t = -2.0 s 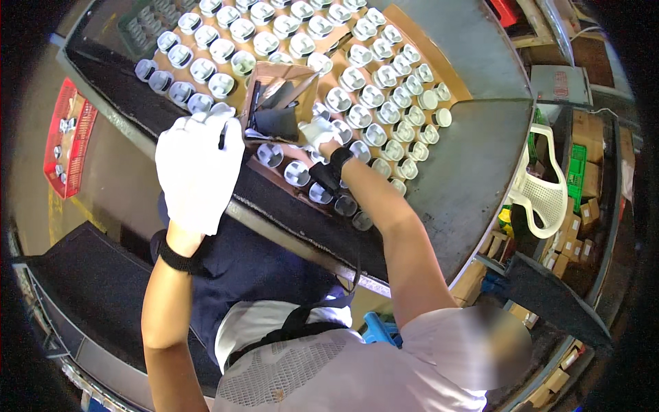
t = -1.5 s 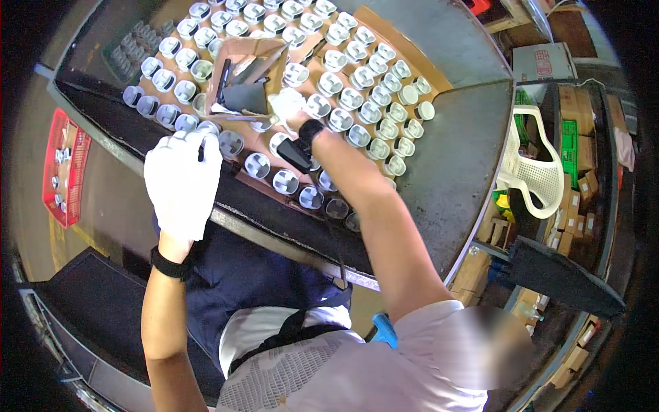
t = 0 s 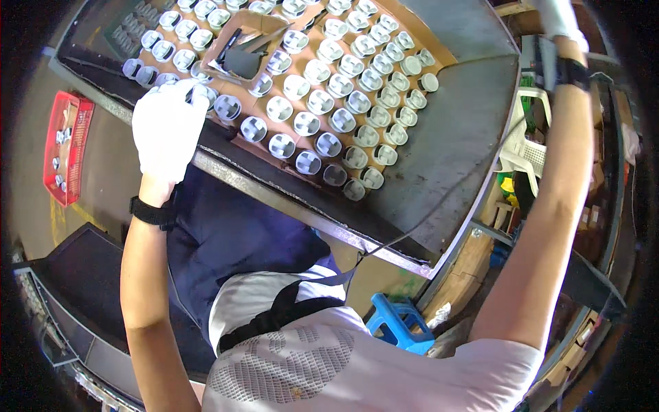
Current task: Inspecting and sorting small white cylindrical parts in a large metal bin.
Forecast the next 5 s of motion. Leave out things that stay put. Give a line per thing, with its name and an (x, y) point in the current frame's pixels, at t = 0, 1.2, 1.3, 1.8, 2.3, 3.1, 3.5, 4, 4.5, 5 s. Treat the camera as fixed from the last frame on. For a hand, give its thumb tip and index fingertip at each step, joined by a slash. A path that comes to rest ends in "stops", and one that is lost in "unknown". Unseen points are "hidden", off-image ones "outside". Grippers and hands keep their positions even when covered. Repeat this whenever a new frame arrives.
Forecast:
silver-white piston: (307, 124) (307, 124) (307, 124) (307, 124) (307, 124) (307, 124) (303, 124) (294, 93) (315, 68) (308, 83)
left hand: (196, 93)/(191, 88) (192, 97)/(186, 91) (191, 98)/(186, 93) (193, 95)/(187, 92) (196, 94)/(188, 91) (197, 96)/(188, 92) (196, 95)/(189, 91) (200, 98)/(195, 103) (258, 100)/(260, 68) (312, 133)/(308, 77)
right hand: outside (312, 171)/(315, 169) (305, 168)/(307, 167) (285, 157)/(288, 151) (307, 138)/(308, 134) (311, 135)/(312, 129) (303, 129)/(306, 129) (321, 98)/(312, 93) (326, 88)/(318, 59) (327, 93)/(314, 73)

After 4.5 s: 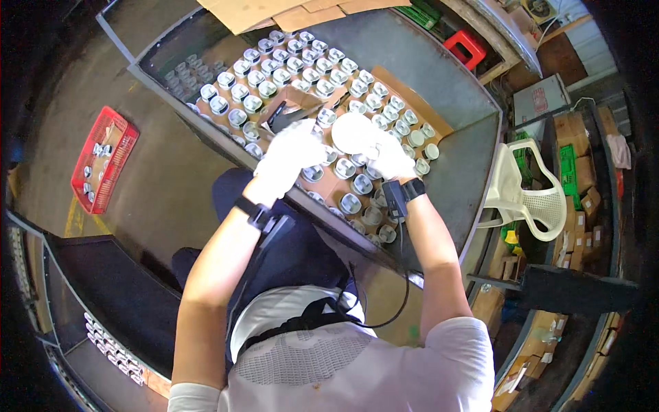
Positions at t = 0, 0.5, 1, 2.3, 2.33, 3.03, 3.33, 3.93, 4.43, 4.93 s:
silver-white piston: (352, 134) (347, 145) (348, 146) (329, 141) (329, 141) (337, 145) (326, 144) (326, 144) (342, 161) (332, 189)
left hand: (320, 146)/(318, 128) (352, 171)/(350, 138) (353, 173)/(351, 139) (341, 159)/(329, 120) (340, 159)/(327, 118) (348, 164)/(336, 128) (347, 159)/(339, 132) (329, 156)/(319, 125) (302, 131)/(295, 111) (295, 143)/(294, 133)
right hand: (359, 148)/(354, 128) (358, 155)/(349, 140) (359, 154)/(350, 138) (352, 148)/(347, 141) (352, 148)/(347, 140) (374, 120)/(361, 120) (383, 120)/(371, 113) (362, 135)/(355, 123) (349, 162)/(346, 161) (337, 192)/(338, 192)

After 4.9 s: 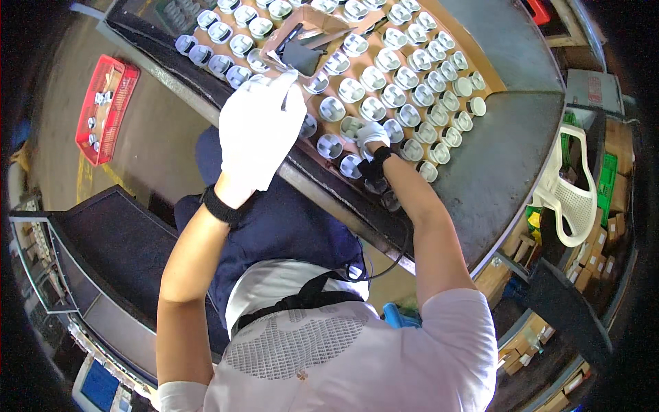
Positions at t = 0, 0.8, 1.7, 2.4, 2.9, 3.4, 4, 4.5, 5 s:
silver-white piston: (373, 108) (367, 103) (376, 107) (347, 118) (348, 124) (342, 125) (335, 109) (299, 94) (303, 73)
left hand: (294, 93)/(293, 77) (288, 102)/(287, 89) (361, 116)/(369, 74) (372, 132)/(379, 86) (349, 101)/(354, 74) (349, 98)/(360, 71) (364, 124)/(369, 84) (355, 96)/(343, 66) (332, 80)/(328, 48)
right hand: (359, 130)/(360, 128) (366, 114)/(368, 108) (391, 97)/(385, 71) (380, 100)/(366, 93) (375, 122)/(369, 106) (374, 118)/(368, 105) (385, 111)/(378, 99) (372, 82)/(359, 63) (383, 59)/(373, 43)

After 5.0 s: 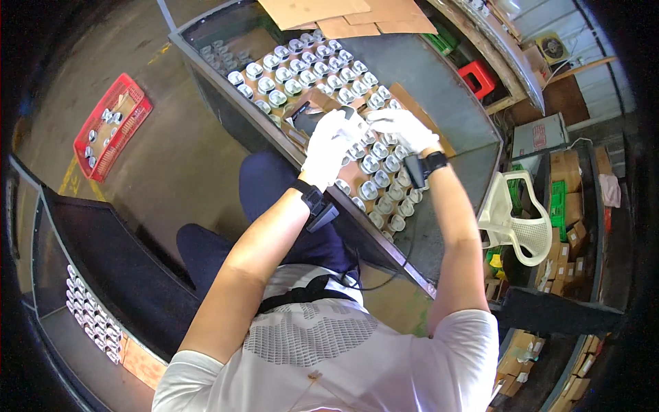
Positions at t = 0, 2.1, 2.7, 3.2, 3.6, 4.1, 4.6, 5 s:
silver-white piston: (348, 123) (353, 136) (348, 142) (346, 140) (364, 157) (387, 151) (398, 147) (402, 135)
left hand: (352, 135)/(350, 117) (359, 147)/(370, 139) (349, 128)/(363, 124) (354, 143)/(355, 126) (370, 150)/(368, 129) (330, 135)/(334, 124) (329, 143)/(331, 136) (329, 146)/(329, 137)
right hand: (379, 127)/(372, 118) (398, 140)/(388, 134) (392, 149)/(381, 143) (384, 152)/(371, 154) (365, 164)/(349, 160) (391, 156)/(388, 146) (404, 150)/(396, 144) (398, 136)/(393, 130)

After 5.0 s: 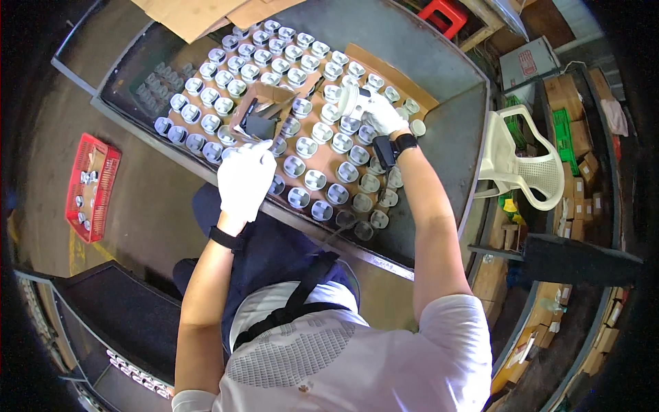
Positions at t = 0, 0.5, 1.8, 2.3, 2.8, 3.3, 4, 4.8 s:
silver-white piston: (353, 101) (291, 69) (258, 64) (295, 37) (291, 4) (311, 2) (289, 57) (263, 130)
left hand: (260, 158)/(258, 146) (259, 158)/(258, 151) (261, 160)/(255, 161) (274, 162)/(268, 158) (266, 163)/(262, 158) (264, 164)/(262, 157) (263, 157)/(254, 143) (249, 141)/(246, 114)
right hand: (349, 103)/(341, 98) (279, 90)/(274, 70) (239, 86)/(251, 71) (287, 44)/(291, 37) (274, 22)/(288, 15) (291, 19)/(292, 16) (298, 55)/(290, 49) (281, 128)/(271, 115)

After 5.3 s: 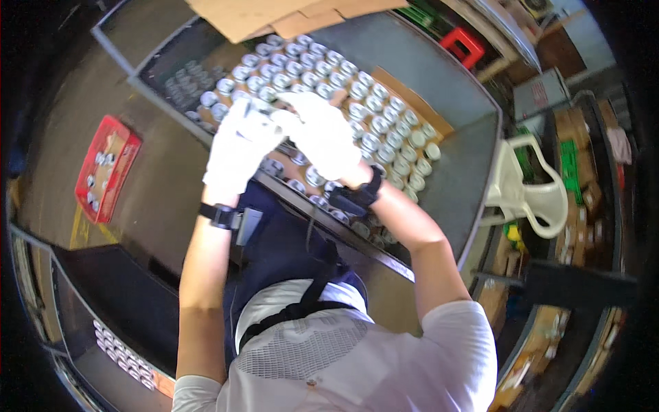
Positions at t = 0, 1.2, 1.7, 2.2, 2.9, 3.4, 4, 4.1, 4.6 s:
silver-white piston: (259, 122) hidden (439, 100) (425, 160) (430, 144) (425, 140) stops
left hand: (269, 127)/(266, 103) (251, 124)/(245, 121) (248, 126)/(242, 128) (242, 130)/(234, 130) (231, 135)/(228, 133) (226, 137)/(225, 135) (227, 138)/(225, 136) (229, 137)/(227, 134) (242, 129)/(235, 130)

